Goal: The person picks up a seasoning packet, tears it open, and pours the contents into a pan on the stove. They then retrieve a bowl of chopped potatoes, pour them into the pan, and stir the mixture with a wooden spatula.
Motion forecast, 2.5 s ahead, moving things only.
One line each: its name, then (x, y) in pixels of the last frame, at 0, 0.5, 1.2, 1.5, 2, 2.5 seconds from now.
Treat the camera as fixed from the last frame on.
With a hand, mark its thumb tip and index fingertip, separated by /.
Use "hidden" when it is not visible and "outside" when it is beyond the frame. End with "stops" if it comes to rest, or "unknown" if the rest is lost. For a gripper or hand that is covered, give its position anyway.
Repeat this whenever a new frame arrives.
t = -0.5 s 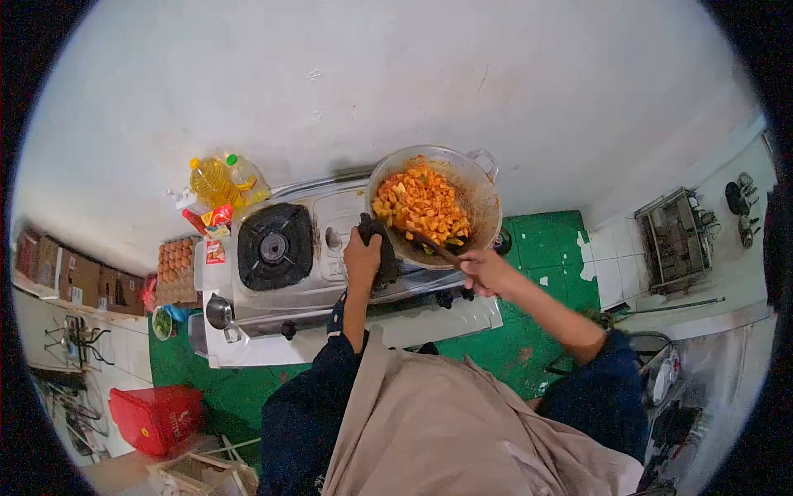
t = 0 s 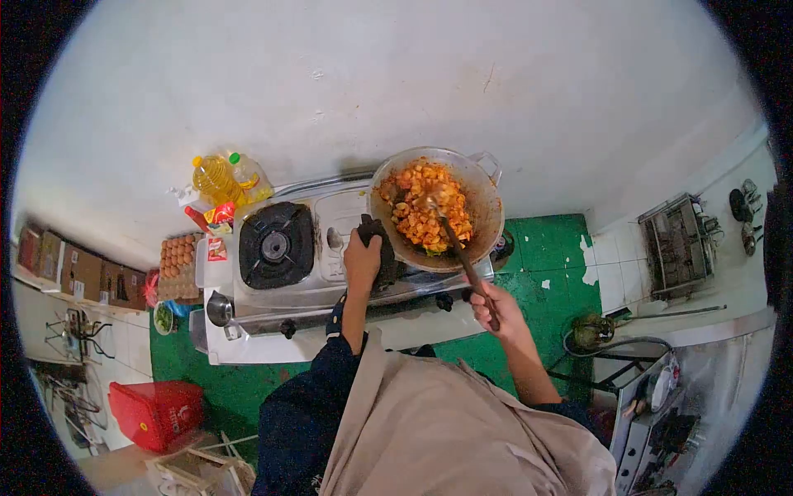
wooden-handled spatula: (457, 248) (446, 232) (442, 227) (461, 239) (479, 178) (463, 181)
right hand: (485, 281)/(468, 277) (475, 261)/(460, 261) (466, 259)/(449, 251) (499, 269)/(488, 267) (518, 193)/(515, 188) (502, 227)/(495, 204)

